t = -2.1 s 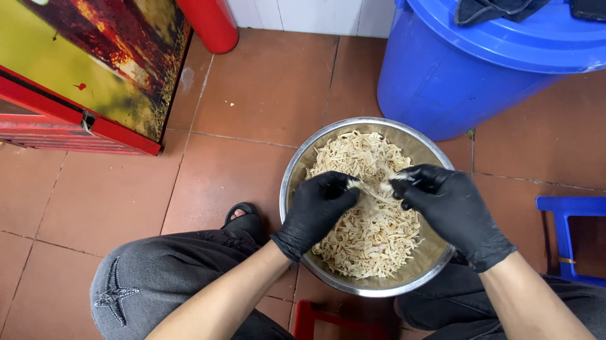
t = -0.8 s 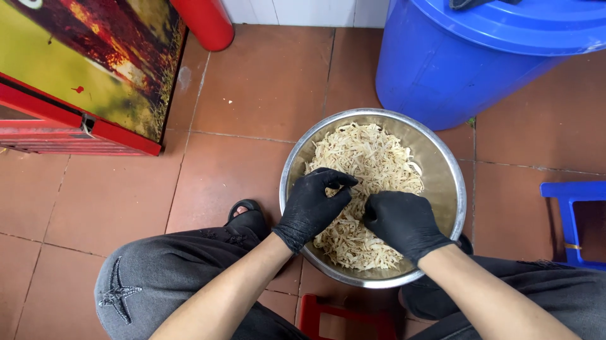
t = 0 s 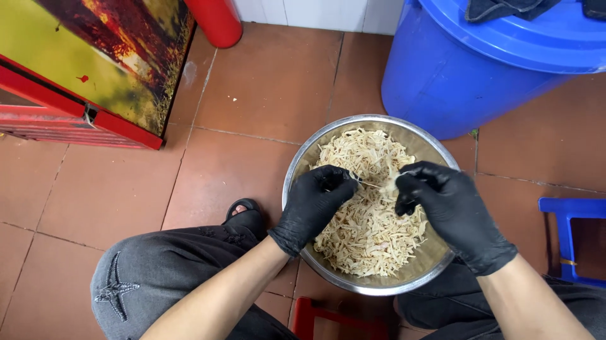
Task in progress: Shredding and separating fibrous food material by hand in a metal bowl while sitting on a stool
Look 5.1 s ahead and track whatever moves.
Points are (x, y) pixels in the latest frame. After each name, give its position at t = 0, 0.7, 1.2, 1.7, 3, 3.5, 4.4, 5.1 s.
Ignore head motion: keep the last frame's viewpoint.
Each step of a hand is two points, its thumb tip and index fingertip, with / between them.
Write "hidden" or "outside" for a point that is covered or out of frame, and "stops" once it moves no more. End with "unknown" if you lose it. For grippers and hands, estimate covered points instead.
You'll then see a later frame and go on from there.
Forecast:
left hand: (356, 184)/(351, 179) (348, 177)/(340, 172) (343, 196)/(350, 180) (350, 195)/(351, 185) (363, 187)/(357, 180) (369, 193)/(365, 188) (365, 186)/(357, 178) (371, 186)/(372, 182)
right hand: (399, 178)/(394, 178) (397, 181)/(396, 181) (402, 235)/(400, 228) (381, 215)/(390, 210) (375, 202)/(379, 188) (375, 203)/(377, 191) (384, 194)/(387, 186) (381, 188)/(387, 181)

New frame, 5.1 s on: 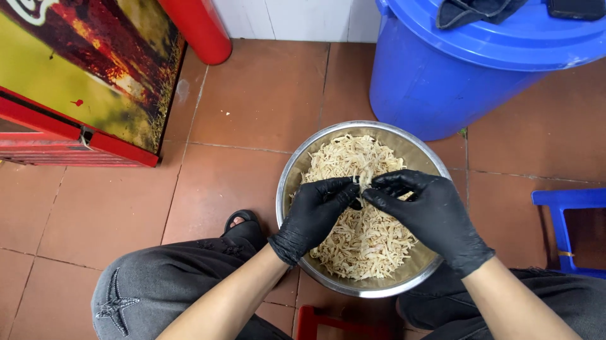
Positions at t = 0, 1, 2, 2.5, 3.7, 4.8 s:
piece of chicken: (364, 181) (367, 184) (364, 186) (417, 168) hidden hidden
left hand: (359, 191)/(360, 186) (361, 187)/(355, 185) (358, 197)/(353, 188) (343, 183)/(336, 186) (353, 173)/(326, 163) (322, 188)/(333, 176)
right hand: (368, 192)/(373, 184) (368, 195)/(374, 188) (369, 197)/(368, 192) (405, 173)/(401, 171) (351, 188)/(355, 192) (394, 216)/(398, 180)

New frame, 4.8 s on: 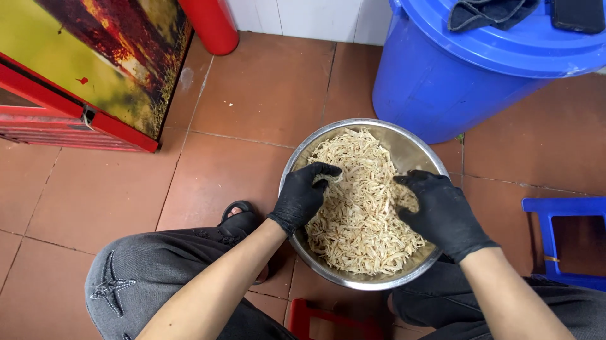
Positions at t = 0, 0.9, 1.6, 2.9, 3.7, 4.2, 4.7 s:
piece of chicken: hidden (357, 172) (371, 175) (388, 181) (370, 175) (358, 176) (381, 136)
left hand: (327, 180)/(338, 169) (358, 180)/(352, 149) (374, 182)/(365, 176) (360, 179)/(357, 177) (367, 182)/(361, 177) (350, 173)/(347, 170) (372, 192)/(369, 187)
right hand: (395, 211)/(401, 177) (378, 190)/(380, 173) (379, 186)/(380, 173) (389, 183)/(391, 185) (382, 186)/(379, 179) (369, 190)/(371, 181) (374, 142)/(387, 137)

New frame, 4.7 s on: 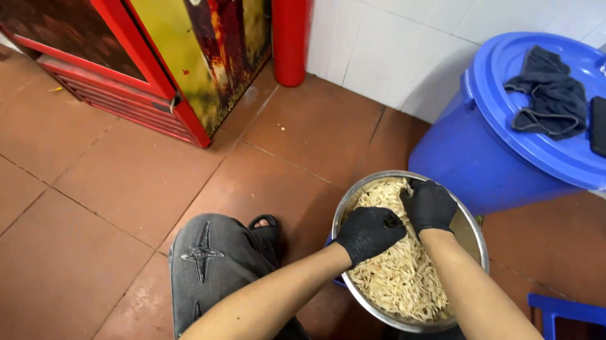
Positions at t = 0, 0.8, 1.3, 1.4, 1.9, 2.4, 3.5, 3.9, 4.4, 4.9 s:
piece of chicken: (406, 187) (385, 180) (399, 207) (401, 210) (393, 208) (400, 222) (399, 220) (395, 217) (386, 217) hidden
left hand: (403, 229)/(398, 226) (373, 206)/(368, 207) (394, 213)/(394, 209) (398, 216)/(398, 211) (398, 209)/(386, 215) (399, 231)/(390, 234) (397, 227)/(398, 221) (393, 225)/(389, 222) (385, 229)/(380, 227) (319, 235)/(317, 215)
right hand: (400, 190)/(411, 190) (382, 185)/(387, 185) (404, 220)/(400, 216) (404, 224)/(404, 218) (413, 225)/(414, 212) (405, 233)/(407, 229) (405, 232)/(407, 221) (402, 228)/(404, 217) (398, 229)/(399, 213) (143, 251)/(124, 243)

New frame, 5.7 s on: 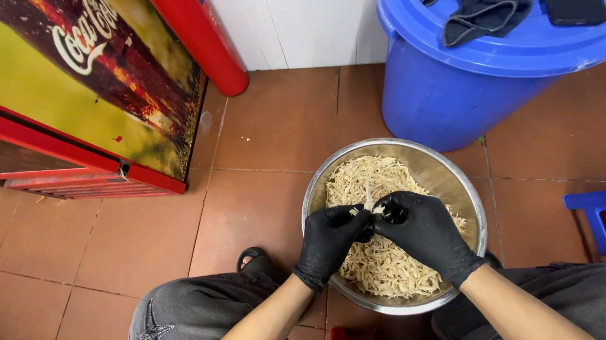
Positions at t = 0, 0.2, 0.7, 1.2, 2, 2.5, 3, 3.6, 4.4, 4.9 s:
piece of chicken: (368, 206) (374, 206) (375, 208) (376, 211) (373, 211) (375, 209) (399, 194) (379, 213) (387, 213) (380, 210)
left hand: (376, 216)/(369, 211) (378, 221)/(377, 216) (377, 215)/(372, 210) (379, 221)/(376, 215) (379, 224)/(375, 218) (375, 221)/(369, 215) (365, 212)/(359, 206) (380, 219)/(374, 210) (379, 223)/(377, 220) (371, 214)/(367, 209)
right hand: (370, 224)/(379, 213) (372, 219)/(382, 208) (378, 226)/(386, 217) (382, 223)/(386, 209) (378, 225)/(387, 217) (379, 224)/(384, 212) (392, 210)/(401, 200) (379, 227)/(390, 220) (374, 221)/(385, 212) (377, 214)/(385, 211)

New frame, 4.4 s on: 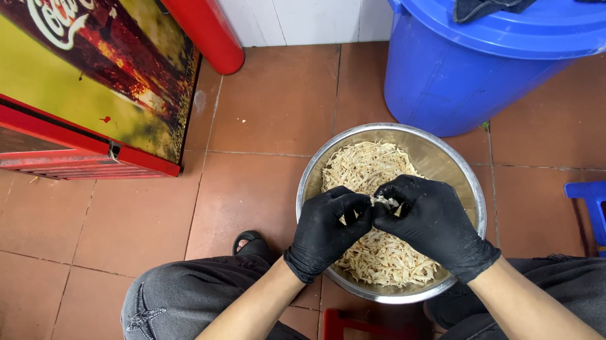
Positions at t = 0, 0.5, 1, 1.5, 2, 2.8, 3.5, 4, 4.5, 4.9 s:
piece of chicken: (381, 200) (374, 196) (367, 187) (363, 193) (365, 187) (363, 203) (366, 188) hidden hidden hidden
left hand: (372, 210)/(370, 207) (364, 201)/(360, 195) (359, 194)/(355, 185) (366, 200)/(358, 193) (365, 199)/(359, 191) (366, 211)/(363, 205) (362, 199)/(359, 193) (357, 202)/(360, 186) (362, 247)/(365, 228) (358, 234)/(362, 212)
right hand: (367, 207)/(378, 198) (370, 200)/(379, 197) (379, 198)/(367, 192) (369, 205)/(366, 200) (373, 191)/(371, 187) (369, 219)/(368, 204) (392, 193)/(401, 184) (382, 256)/(369, 211) (417, 214)/(418, 164) (408, 248)/(402, 228)

